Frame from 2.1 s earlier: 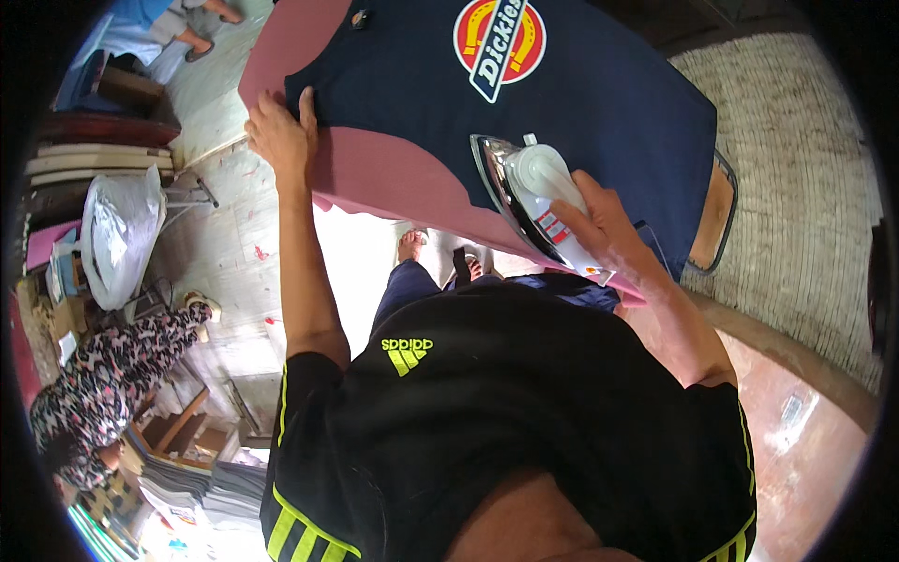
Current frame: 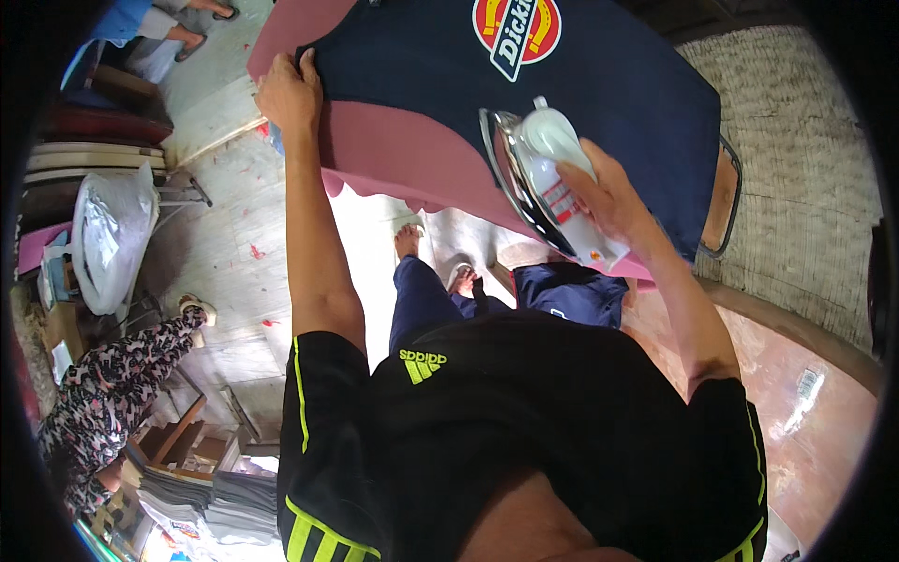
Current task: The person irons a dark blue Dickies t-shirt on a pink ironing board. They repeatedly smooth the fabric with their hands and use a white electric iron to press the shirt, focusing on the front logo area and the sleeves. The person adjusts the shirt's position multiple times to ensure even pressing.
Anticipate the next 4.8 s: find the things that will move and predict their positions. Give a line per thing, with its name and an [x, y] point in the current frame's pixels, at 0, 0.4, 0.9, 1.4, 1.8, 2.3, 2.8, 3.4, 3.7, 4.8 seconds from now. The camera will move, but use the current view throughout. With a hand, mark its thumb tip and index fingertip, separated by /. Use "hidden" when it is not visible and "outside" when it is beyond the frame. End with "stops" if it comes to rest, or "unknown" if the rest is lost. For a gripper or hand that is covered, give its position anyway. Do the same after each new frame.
white electric iron: [555, 185] [472, 111] [343, 75] [468, 102] [402, 47] [338, 62] [496, 102] [539, 136] [583, 184] [671, 175]
dark blue sleeveless Dickies shirt: [555, 84] [549, 74] [530, 45] [549, 65] [560, 77] [569, 95] stops
left hand: [312, 49]/[293, 63] [308, 58]/[297, 68] [263, 85]/[272, 87] [333, 58]/[314, 60] [323, 55]/[309, 62] [264, 85]/[265, 86] [390, 65]/[369, 40] [415, 90]/[405, 55] [425, 95]/[414, 58] [506, 205]/[519, 158]
right hand: [557, 164]/[559, 167] [460, 92]/[472, 98] [330, 70]/[359, 68] [473, 94]/[483, 100] [400, 40]/[423, 50] [322, 59]/[344, 54] [499, 97]/[511, 101] [551, 143]/[556, 139] [598, 183]/[599, 187] [678, 154]/[668, 165]

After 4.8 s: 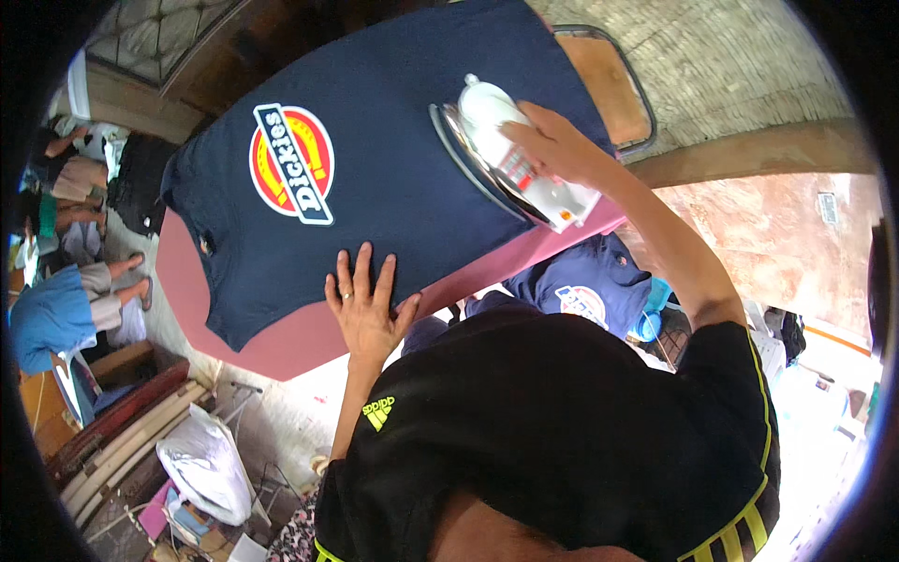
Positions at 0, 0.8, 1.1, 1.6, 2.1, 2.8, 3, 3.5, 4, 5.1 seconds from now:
white electric iron: [513, 155] [621, 87] [610, 61] [631, 93] stops
dark blue sleeveless Dickies shirt: [386, 157] [386, 157] [394, 147] [383, 163] [374, 163] [389, 165] [393, 172] [412, 227] [419, 201] [408, 218]
left hand: [414, 296]/[390, 257] [560, 194]/[568, 174] [578, 163]/[578, 134] [586, 316]/[609, 263] [532, 270]/[546, 208] [224, 316]/[219, 314] [219, 344]/[219, 338] [261, 405]/[257, 403] [194, 259]/[189, 264] [192, 269]/[185, 259]
right hand: [503, 123]/[511, 132] [626, 51]/[625, 63] [605, 64]/[608, 35] [516, 38]/[508, 23] [581, 32]/[574, 27] [613, 193]/[623, 175] [631, 192]/[632, 178] [625, 245]/[629, 226] [363, 110]/[357, 96] [299, 124]/[292, 132]

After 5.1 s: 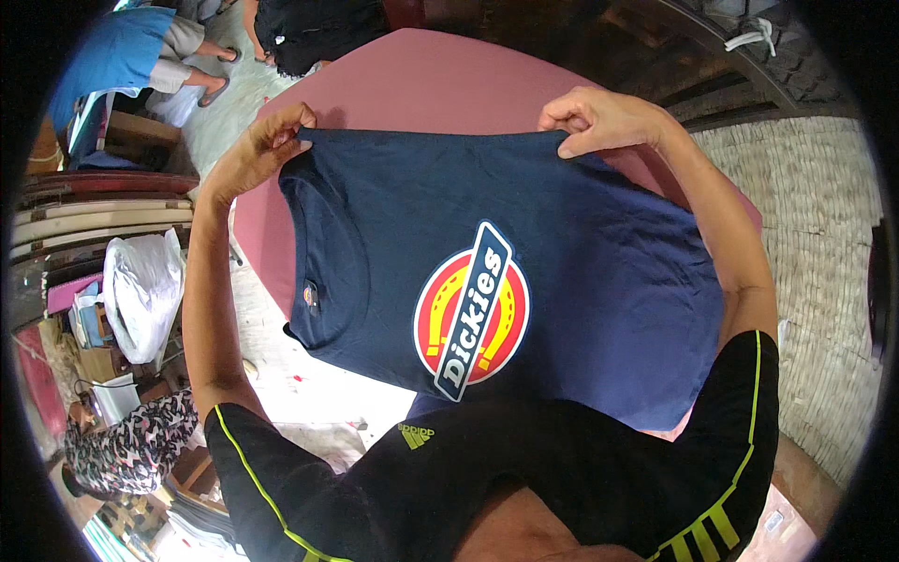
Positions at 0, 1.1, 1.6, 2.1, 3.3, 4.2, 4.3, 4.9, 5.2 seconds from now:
left hand: [301, 150]/[304, 134] [309, 158]/[310, 138] [479, 166]/[484, 131] [534, 133]/[542, 115] [603, 225]/[623, 181] [604, 167]/[603, 152] [586, 161]/[581, 145] [525, 126]/[530, 111] [565, 152]/[588, 127]
right hand: [564, 149]/[548, 146] [569, 143]/[577, 127] [542, 140]/[541, 115] [738, 252]/[747, 258] [743, 236]/[741, 240] [743, 242]/[752, 239] [742, 243]/[750, 237] [739, 244]/[747, 240] [738, 276]/[750, 266]

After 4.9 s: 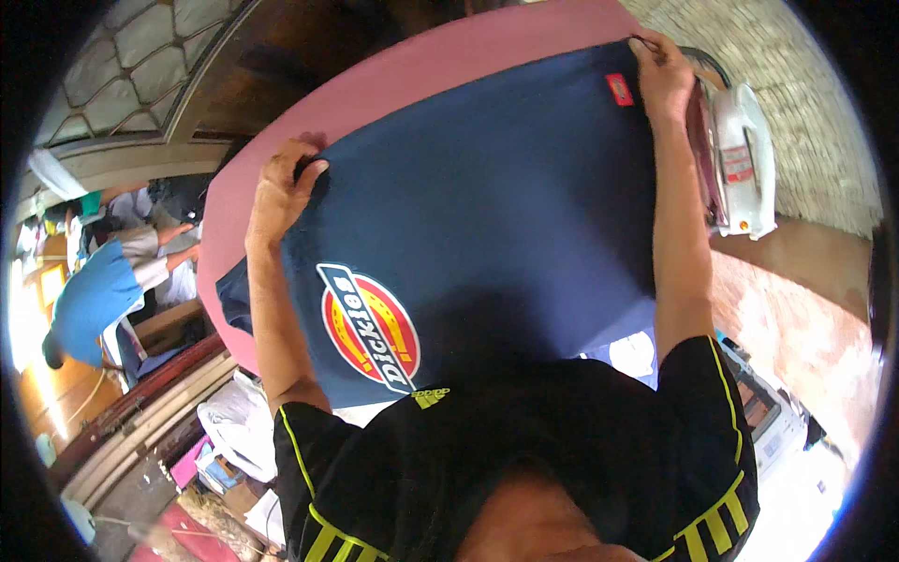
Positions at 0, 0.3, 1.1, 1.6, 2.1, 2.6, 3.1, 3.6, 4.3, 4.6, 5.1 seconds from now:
dark blue sleeveless Dickies shirt: [457, 246] [465, 241] [465, 241] [465, 241] [465, 241] [446, 230] [418, 236] [429, 247] [422, 242] [421, 251] [445, 256]
left hand: [316, 163]/[310, 151] [344, 156]/[342, 121] [619, 100]/[618, 53] [458, 170]/[389, 135] [256, 259]/[226, 274] [244, 294]/[240, 303] [234, 308]/[227, 308] [270, 331]/[269, 341] [341, 368]/[328, 372] [346, 383]/[337, 389] [355, 413]/[343, 419]
right hand: [631, 43]/[637, 32] [644, 79]/[650, 56] [621, 238]/[653, 196] [590, 67]/[609, 31] [600, 62]/[606, 26] [238, 249]/[226, 243] [228, 278]/[219, 281] stops

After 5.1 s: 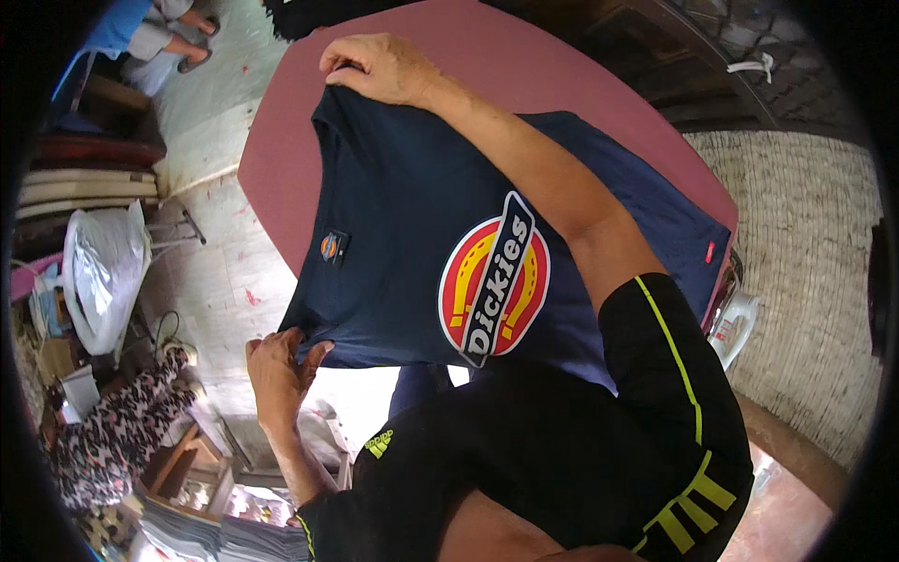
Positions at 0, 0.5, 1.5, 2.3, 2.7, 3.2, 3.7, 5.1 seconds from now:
white electric iron: [733, 329] [733, 329] [733, 329] [733, 329] [733, 329] [719, 337] [646, 354] [700, 292]
dark blue sleeveless Dickies shirt: [541, 260] [542, 262] [531, 266] [560, 268] stops
left hand: [331, 349]/[303, 348] [345, 88]/[317, 83] [338, 81]/[316, 68] [583, 187]/[589, 132] [627, 285]/[651, 242] [633, 319]/[657, 284] [583, 155]/[590, 116] [649, 220]/[660, 178]
right hand: [331, 78]/[327, 64] [335, 72]/[329, 52] [588, 119]/[586, 110] [688, 224]/[715, 216] [701, 282]/[725, 270] [733, 318]/[728, 318] [647, 344]/[657, 336] [705, 274]/[710, 270]

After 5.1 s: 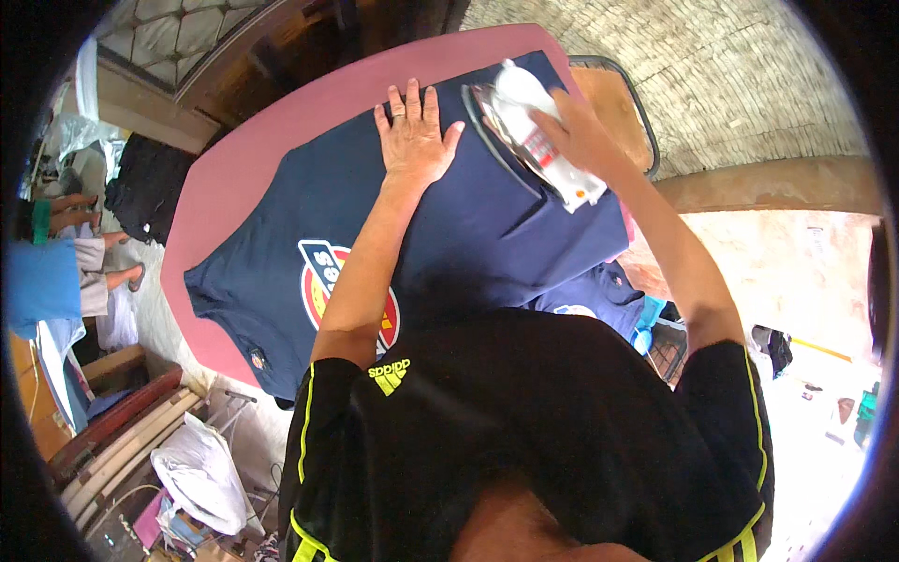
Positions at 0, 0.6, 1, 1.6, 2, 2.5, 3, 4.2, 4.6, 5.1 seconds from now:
white electric iron: [534, 135] [529, 84] [586, 125] [580, 101] [568, 110] [595, 156] [561, 151] [492, 112] [473, 120] [369, 125]
dark blue sleeveless Dickies shirt: [428, 225] [428, 225] [428, 225] [428, 225] [428, 225] [428, 225] [428, 225] [428, 225] [407, 234] [404, 241]
right hand: [534, 113]/[547, 101] [519, 49]/[522, 29] [591, 95]/[602, 80] [578, 58]/[587, 54] [570, 73]/[576, 67] [593, 123]/[600, 107] [543, 123]/[551, 105] [472, 79]/[486, 75] [464, 101]/[466, 87] [339, 110]/[347, 91]

